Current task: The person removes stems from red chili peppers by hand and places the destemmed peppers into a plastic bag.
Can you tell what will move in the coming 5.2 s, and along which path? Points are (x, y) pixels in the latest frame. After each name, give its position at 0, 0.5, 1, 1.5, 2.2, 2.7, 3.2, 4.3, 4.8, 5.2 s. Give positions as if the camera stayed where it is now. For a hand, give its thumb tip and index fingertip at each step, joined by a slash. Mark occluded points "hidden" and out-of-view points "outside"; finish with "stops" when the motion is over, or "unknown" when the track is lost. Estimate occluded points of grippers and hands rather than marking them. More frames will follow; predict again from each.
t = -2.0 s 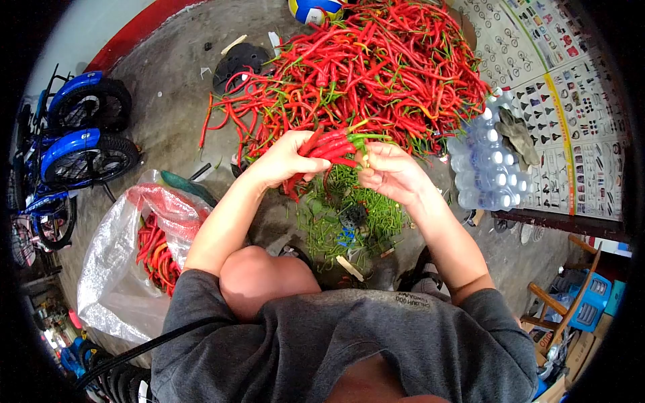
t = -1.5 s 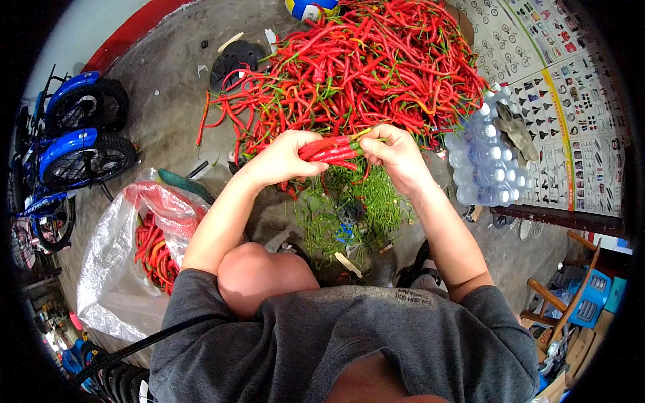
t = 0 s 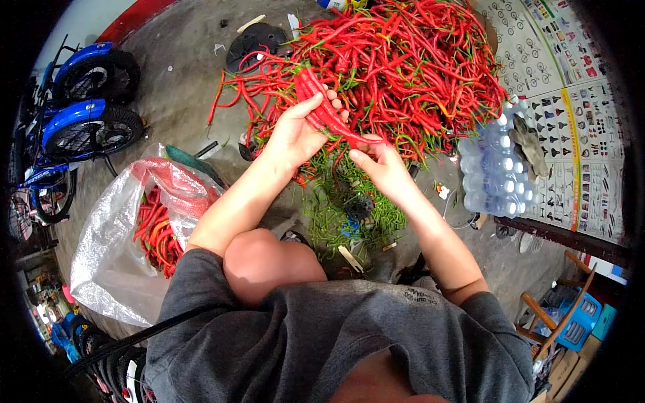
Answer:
bunch of red chili peppers: (321, 106) (315, 104) (329, 122) (310, 121) (330, 117) (336, 116) (318, 98) (304, 131) (335, 150) (346, 153)
left hand: (320, 97)/(329, 92) (316, 97)/(322, 92) (341, 119)/(341, 123) (326, 107)/(321, 110) (349, 123)/(343, 104) (338, 130)/(339, 109) (336, 116)/(330, 95) (313, 117)/(314, 120) (349, 150)/(351, 139) (344, 173)/(355, 151)
right hand: (349, 156)/(351, 146) (343, 138)/(347, 125) (328, 200)/(323, 197) (362, 93)/(371, 95) (371, 103)/(370, 102) (368, 118)/(368, 122) (349, 170)/(344, 176) (366, 112)/(374, 126) (343, 176)/(355, 175) (390, 112)/(389, 122)

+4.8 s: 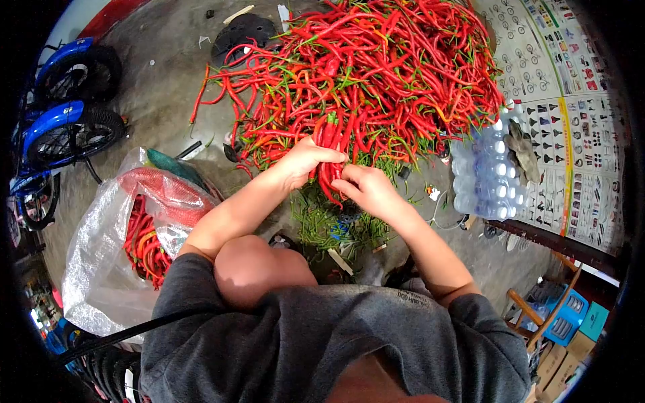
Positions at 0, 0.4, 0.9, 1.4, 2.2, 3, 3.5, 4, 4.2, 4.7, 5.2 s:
bunch of red chili peppers: (329, 156) (340, 160) (337, 180) (329, 189) (305, 174) (320, 171) (320, 162) (328, 188) (320, 188) (325, 206) (322, 190)
curled red chili pepper: hidden hidden hidden hidden (347, 163) (366, 211) (381, 234) (349, 206) (341, 216) (311, 246) (335, 219)
left hand: (344, 158)/(345, 145) (338, 182)/(350, 158) (340, 199)/(345, 186) (326, 198)/(330, 189) (318, 163)/(319, 162) (335, 174)/(337, 164) (329, 178)/(331, 167) (343, 186)/(348, 178) (336, 176)/(339, 175) (336, 213)/(336, 213) (335, 191)/(338, 188)
right hand: (337, 184)/(350, 183) (388, 117)/(386, 127) (387, 158)/(390, 162) (360, 184)/(364, 196) (346, 144)/(356, 142) (351, 161)/(348, 163) (370, 189)/(367, 200) (353, 167)/(354, 164) (359, 175)/(361, 169) (358, 222)/(355, 219) (409, 169)/(416, 173)

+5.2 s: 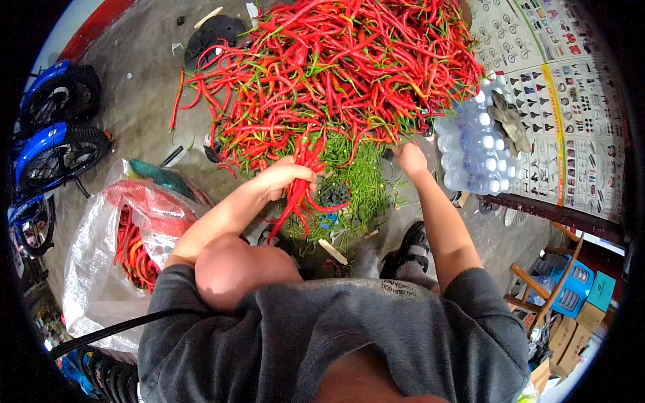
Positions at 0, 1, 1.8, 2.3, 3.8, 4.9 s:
bunch of red chili peppers: (301, 179) (297, 177) (308, 178) (307, 177) (308, 173) (314, 174)
left hand: (314, 179)/(317, 176) (309, 168)/(315, 166) (313, 163)/(322, 155) (316, 169)/(325, 162) (319, 165)/(335, 158) (325, 168)/(340, 165)
right hand: (392, 150)/(401, 154) (381, 127)/(379, 121) (338, 195)/(345, 192) (336, 185)/(334, 194) (339, 200)/(344, 198) (346, 196)/(349, 191)

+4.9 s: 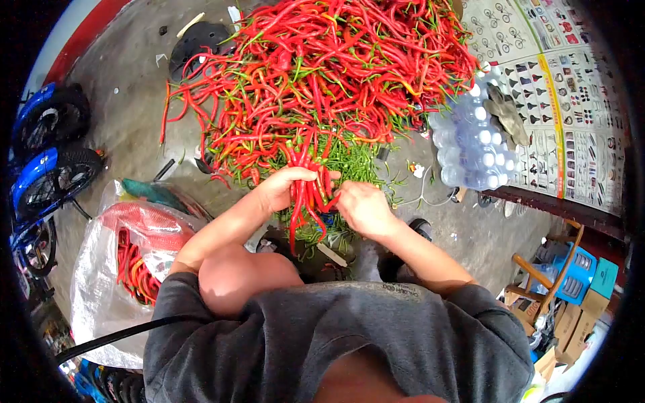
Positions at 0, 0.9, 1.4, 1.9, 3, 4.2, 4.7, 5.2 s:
bunch of red chili peppers: (305, 183) (303, 165) (287, 156) (274, 153) (293, 171) (150, 244) (135, 315) (125, 285)
left hand: (316, 177)/(332, 172) (315, 169)/(315, 155) (304, 173)/(302, 156) (276, 154)/(278, 138) (295, 167)/(316, 153) (179, 256)/(157, 213) (158, 331)/(140, 296) (121, 282)/(108, 273)
right hand: (340, 204)/(342, 199) (329, 170)/(329, 178) (321, 165)/(322, 177) (335, 161)/(331, 169) (333, 188)/(338, 185) (216, 215)/(217, 211) (265, 158)/(259, 159) (269, 155)/(266, 155)

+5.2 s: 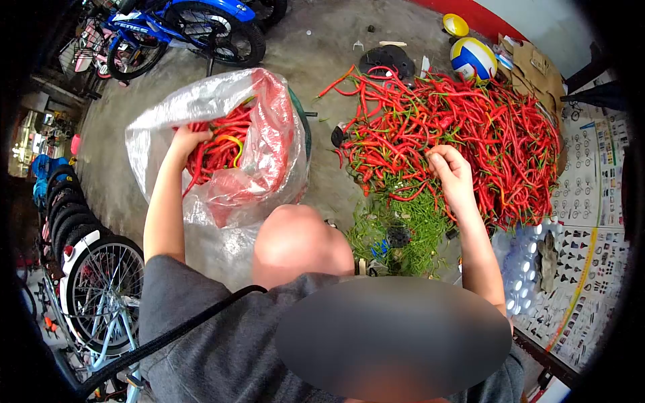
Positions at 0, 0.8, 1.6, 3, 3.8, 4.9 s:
small bunch of red chili peppers: hidden (393, 141) (415, 181) (412, 198) (418, 170) (413, 161)
left hand: (209, 135)/(203, 121) (391, 148)/(397, 147) (418, 176)/(418, 175) (418, 208)/(418, 209) (415, 166)/(424, 164) (410, 170)/(410, 168)
right hand: (432, 156)/(428, 155) (435, 221)/(436, 220) (427, 183)/(425, 186) (427, 202)/(426, 203) (439, 188)/(445, 181) (424, 216)/(423, 213)

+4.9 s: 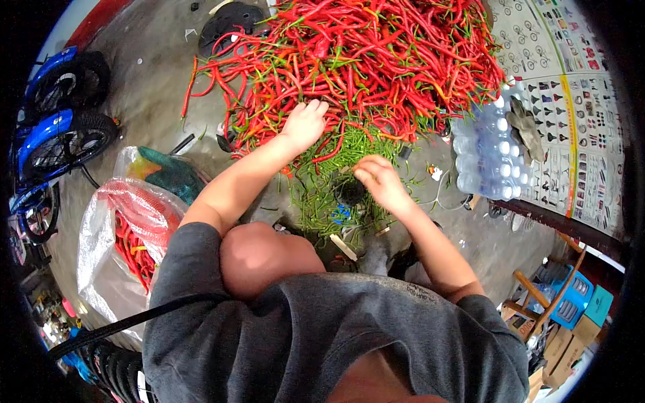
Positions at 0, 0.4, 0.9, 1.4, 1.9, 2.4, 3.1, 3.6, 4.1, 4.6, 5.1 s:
small bunch of red chili peppers: (312, 113) (320, 133) (327, 171) (307, 161) (317, 168) (301, 151) (315, 182) (321, 162) (313, 154) (314, 152) (319, 135)
left hand: (316, 125)/(314, 122) (316, 141)/(314, 136) (329, 171)/(338, 162) (322, 166)/(316, 162) (335, 166)/(337, 163) (321, 149)/(316, 141) (320, 191)/(316, 183) (331, 145)/(330, 144) (324, 139)/(326, 139) (329, 125)/(335, 125) (326, 113)/(326, 111)
right hand: (358, 174)/(356, 169) (365, 147)/(367, 135) (354, 176)/(353, 172) (351, 145)/(348, 138) (344, 171)/(348, 178) (358, 146)/(360, 138) (349, 174)/(350, 168) (344, 174)/(349, 172) (336, 202)/(330, 188) (396, 104)/(396, 97) (363, 146)/(365, 141)

